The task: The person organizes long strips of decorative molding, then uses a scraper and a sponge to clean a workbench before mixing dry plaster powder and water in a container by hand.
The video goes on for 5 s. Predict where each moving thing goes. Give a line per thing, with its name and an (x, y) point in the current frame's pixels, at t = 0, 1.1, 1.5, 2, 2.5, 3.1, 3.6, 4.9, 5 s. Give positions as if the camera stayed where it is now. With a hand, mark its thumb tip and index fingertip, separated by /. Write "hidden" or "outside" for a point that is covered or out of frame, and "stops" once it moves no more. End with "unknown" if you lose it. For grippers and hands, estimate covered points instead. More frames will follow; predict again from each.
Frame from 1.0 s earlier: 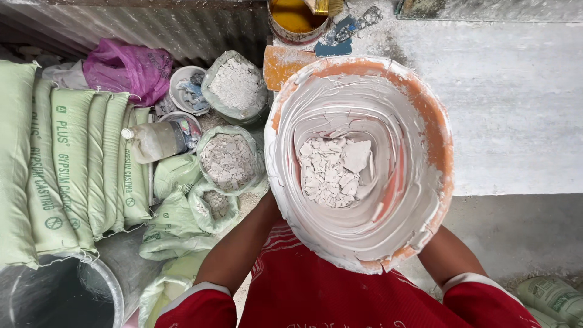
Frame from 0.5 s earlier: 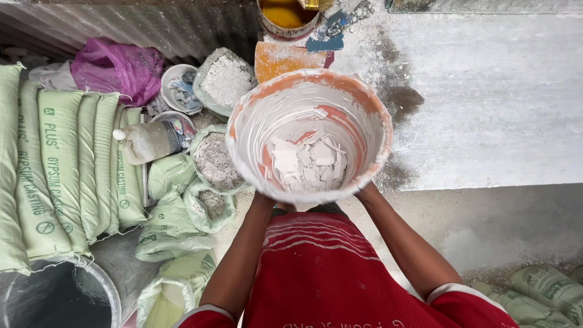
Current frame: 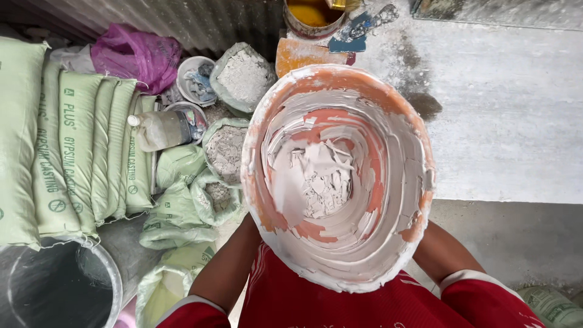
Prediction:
orange plastic bowl with dried plaster: (338, 178) (338, 151) (342, 154) (345, 155) (332, 154) (330, 155) (330, 155) (315, 142) (313, 132)
metal scraper with handle: hidden hidden (308, 97) (308, 97) (308, 97) hidden hidden (243, 128) (271, 133)
left hand: (268, 199)/(268, 213) (296, 173)/(287, 154) (300, 158)/(288, 150) (327, 129)/(317, 117) (300, 165)/(292, 138) (277, 134)/(274, 127) (295, 154)/(289, 138) (247, 152)/(240, 141) (267, 158)/(264, 144)
right hand: (359, 171)/(362, 151) (374, 125)/(374, 105) (356, 135)/(369, 105) (373, 166)/(386, 158) (365, 141)/(375, 130) (384, 187)/(389, 166) (381, 196)/(380, 190) (345, 120)/(338, 99) (330, 105)/(321, 90)

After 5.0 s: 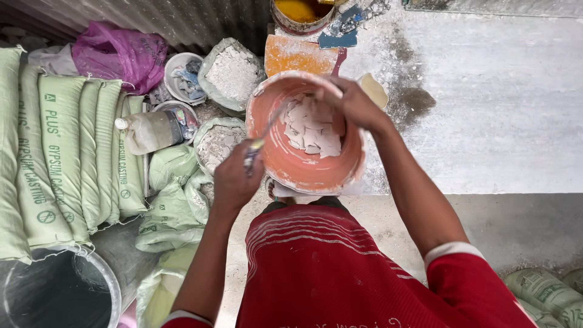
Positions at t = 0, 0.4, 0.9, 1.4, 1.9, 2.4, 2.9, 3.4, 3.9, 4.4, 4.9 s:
orange plastic bowl with dried plaster: (306, 133) (298, 133) (292, 135) (292, 136) (295, 136) (292, 138) (290, 145) (295, 152) (293, 150) (289, 150) (288, 146)
metal scraper with handle: (261, 138) (276, 111) (285, 128) (259, 130) (262, 108) (268, 125) (284, 144) (292, 137) (297, 140) (290, 147) hidden
left hand: (259, 162)/(256, 148) (252, 120)/(269, 107) (265, 139)/(268, 141) (242, 136)/(240, 144) (238, 126)/(243, 117) (265, 133)/(268, 122) (278, 160)/(277, 157) (297, 163)/(298, 166) (301, 161)/(305, 151) (293, 169)/(294, 152) (296, 194)/(300, 181)
right hand: (323, 106)/(312, 90) (279, 85)/(267, 77) (270, 91)/(265, 101) (267, 91)/(266, 101) (268, 92)/(263, 100) (267, 97)/(265, 107) (282, 98)/(276, 100) (267, 117)/(262, 116) (270, 113)/(268, 116) (274, 115)/(266, 109) (279, 105)/(275, 106)

